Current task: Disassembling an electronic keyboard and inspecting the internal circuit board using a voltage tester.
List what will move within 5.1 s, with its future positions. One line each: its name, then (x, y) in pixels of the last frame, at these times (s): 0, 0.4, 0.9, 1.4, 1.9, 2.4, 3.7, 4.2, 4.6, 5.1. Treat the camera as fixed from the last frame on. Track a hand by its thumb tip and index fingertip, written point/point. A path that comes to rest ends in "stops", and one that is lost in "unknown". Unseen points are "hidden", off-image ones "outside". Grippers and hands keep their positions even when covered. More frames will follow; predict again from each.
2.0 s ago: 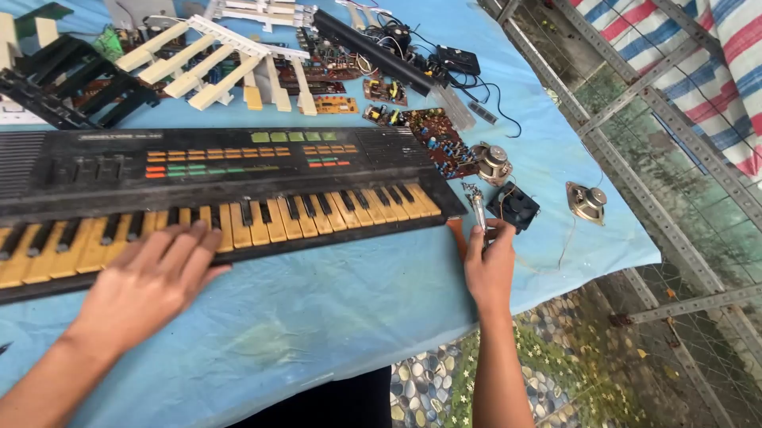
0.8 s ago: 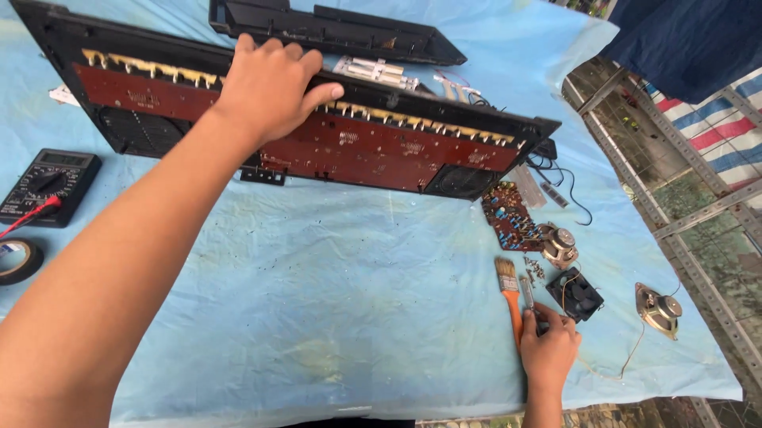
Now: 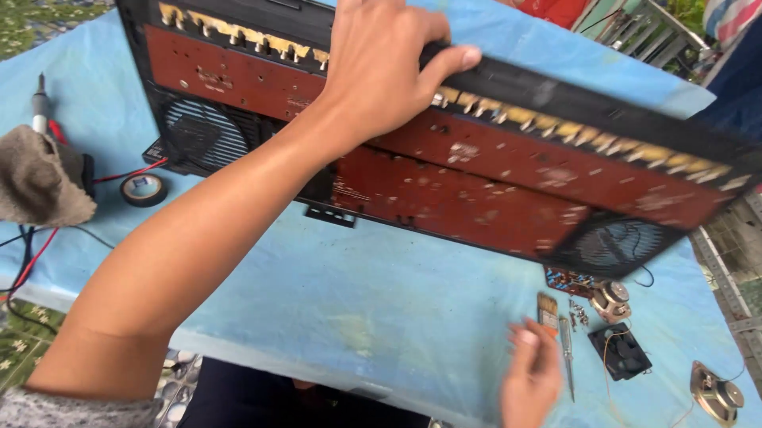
black electronic keyboard: (417, 149) (543, 157) (458, 107) (328, 201) (364, 228) (359, 171) (346, 190) (342, 199) (329, 207) (326, 212)
left hand: (477, 47)/(425, 67) (513, 4)/outside (379, 221)/(390, 192) (347, 314)/(339, 343) (333, 288)/(331, 293) (290, 195)/(313, 209) (355, 94)/(330, 109) (385, 118)/(351, 129) (383, 129)/(347, 138) (385, 132)/(350, 148)
right hand: (528, 334)/(526, 322) (619, 257)/(618, 232) (562, 22)/(556, 60) (395, 112)/(405, 129) (403, 169)/(409, 180) (406, 132)/(430, 155) (402, 259)/(402, 260) (387, 289)/(388, 287) (376, 297)/(375, 302) (377, 302)/(376, 309)

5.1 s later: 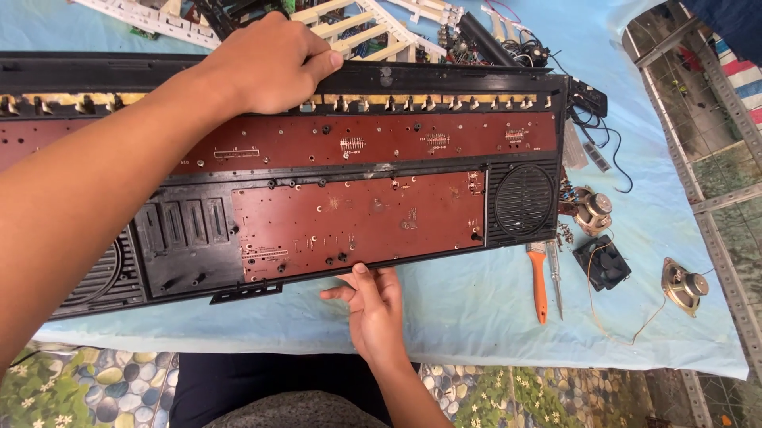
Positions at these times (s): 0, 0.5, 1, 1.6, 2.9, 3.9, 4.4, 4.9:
black electronic keyboard: (280, 172) (293, 181) (374, 76) (325, 167) (296, 181) (297, 168) stops
small round metal speaker: (593, 210) (593, 210) (593, 210) (593, 210) (593, 210) (593, 210) (592, 202) (664, 183)
left hand: (337, 55)/(293, 84) (307, 44)/(266, 71) (253, 134)/(259, 159) (326, 252)/(313, 248) (327, 237)/(348, 252) (284, 241)/(282, 204) (283, 239)/(274, 224) (273, 244)/(267, 220)
right hand: (359, 267)/(360, 274) (381, 255)/(394, 253) (436, 11)/(429, 39) (305, 97)/(338, 85) (318, 116)/(335, 106) (488, 242)/(506, 225) (584, 199)/(613, 197) (669, 181)/(687, 185)

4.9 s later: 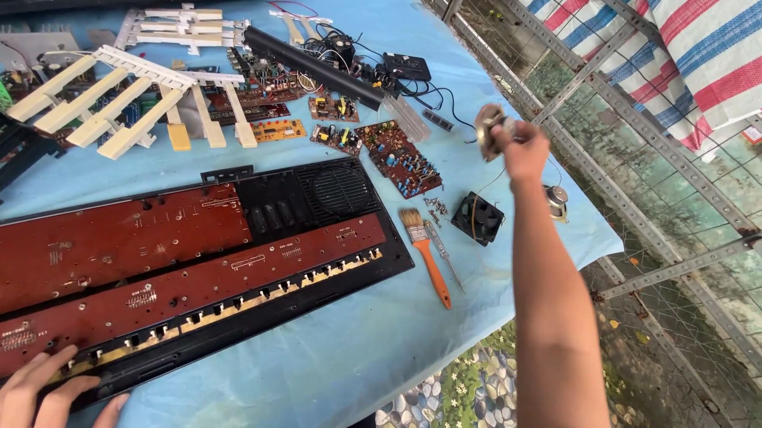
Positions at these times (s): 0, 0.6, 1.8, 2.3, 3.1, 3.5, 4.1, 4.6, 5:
small round metal speaker: (493, 131) (467, 208) (498, 169) (485, 171) (465, 171) stops
brown circuit board with blue capacitors: (399, 158) (399, 158) (399, 158) (399, 158) (399, 158) (399, 158) (409, 132) (133, 216) (95, 249)
right hand: (495, 128)/(510, 125) (496, 212)/(480, 168) (504, 160)/(519, 159) (485, 165)/(501, 165) (458, 168)/(467, 176) (390, 183)/(431, 148) (430, 148)/(438, 143) (162, 274)/(162, 178) (139, 300)/(116, 208)

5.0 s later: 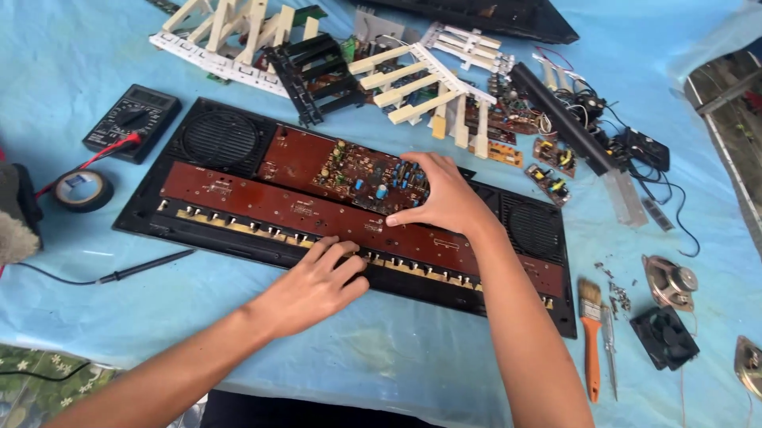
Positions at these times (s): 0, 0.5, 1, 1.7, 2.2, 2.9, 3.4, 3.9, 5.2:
clear voltage tester screwdriver: (611, 348) (611, 348) (607, 352) (646, 348) (548, 167) (423, 143) (415, 147) (459, 126) (469, 132)
brown circuit board with blue capacitors: (371, 177) (368, 185) (368, 185) (368, 184) (368, 185) (372, 177) (369, 176) (364, 164) (369, 151)
left hand: (361, 285)/(355, 281) (334, 282)/(350, 295) (367, 248)/(365, 200) (353, 209)/(346, 131) (354, 196)/(347, 155) (346, 188)/(353, 186) (356, 211)/(346, 141) (340, 201)/(334, 122) (324, 151)/(323, 136)
right hand: (387, 226)/(402, 157) (424, 192)/(436, 144) (592, 355)/(610, 351) (649, 374)/(641, 374) (500, 169)/(535, 150) (426, 132)/(454, 103) (425, 129)/(442, 105) (472, 112)/(495, 107) (491, 115)/(507, 105)

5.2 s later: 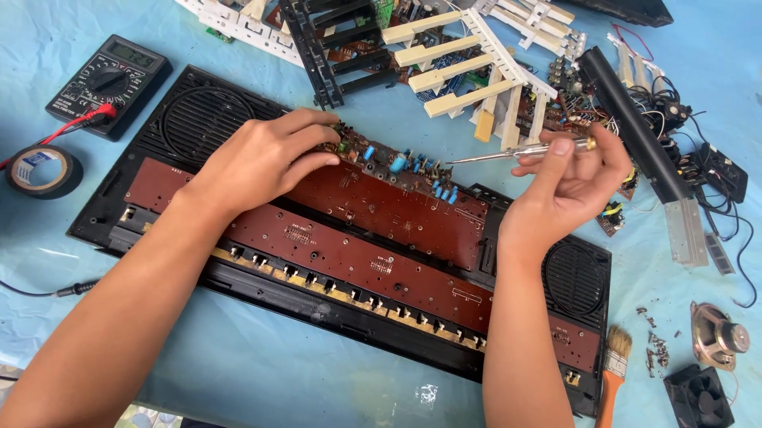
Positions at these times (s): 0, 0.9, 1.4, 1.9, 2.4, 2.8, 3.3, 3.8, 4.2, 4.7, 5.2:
clear voltage tester screwdriver: (524, 151) (533, 153) (530, 152) (530, 153) (532, 153) (531, 153) (532, 152) (532, 153) (532, 154) (481, 155) (455, 152)
brown circuit board with blue capacitors: (391, 164) (374, 166) (383, 167) (392, 145) (396, 147) (396, 147) (393, 148) (395, 144) (396, 147) (391, 153) (386, 150)
black plastic key section: (339, 44) (339, 44) (339, 44) (339, 44) (339, 44) (339, 44) (340, 37) (328, 28) (330, 34) (331, 43) (327, 37)
left hand: (333, 160)/(334, 137) (316, 190)/(319, 145) (342, 211)/(371, 104) (361, 183)/(379, 86) (360, 185)/(393, 83) (361, 182)/(388, 82) (363, 190)/(385, 85) (358, 182)/(395, 82) (358, 179)/(397, 92) (367, 192)/(372, 99) (363, 185)/(352, 96)
right hand: (567, 145)/(592, 133) (578, 149)/(604, 138) (573, 146)/(597, 136) (573, 146)/(601, 135) (574, 146)/(598, 136) (576, 147)/(599, 137) (577, 146)/(600, 136) (577, 147)/(600, 137) (575, 147)/(600, 135) (508, 140)/(519, 116) (473, 144)/(469, 116)

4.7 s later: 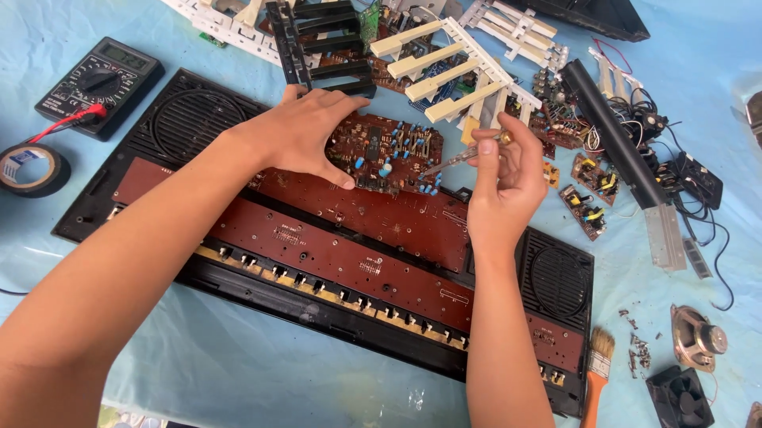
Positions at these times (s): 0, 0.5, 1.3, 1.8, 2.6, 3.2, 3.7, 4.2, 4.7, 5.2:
clear voltage tester screwdriver: (466, 156) (440, 152) (439, 159) (451, 161) (589, 151) (603, 150) (600, 156) (613, 158) (618, 156) (585, 151)
brown circuit board with blue capacitors: (380, 155) (375, 152) (376, 151) (376, 153) (382, 194) (384, 203) (382, 205) (378, 202) stops
left hand: (356, 192)/(362, 102) (352, 185)/(342, 99) (346, 193)/(347, 104) (343, 193)/(353, 101) (339, 220)/(368, 140) (339, 234)/(370, 158) (352, 203)/(366, 139) (353, 184)/(362, 143) (354, 181)/(362, 142) (358, 188)/(352, 148)
right hand: (490, 141)/(500, 118) (457, 145)/(453, 118) (440, 149)/(440, 137) (443, 152)/(468, 167) (643, 151)/(642, 150) (648, 143)/(650, 148) (645, 156)/(642, 152) (659, 157)/(660, 145) (671, 155)/(667, 153) (630, 146)/(633, 137)

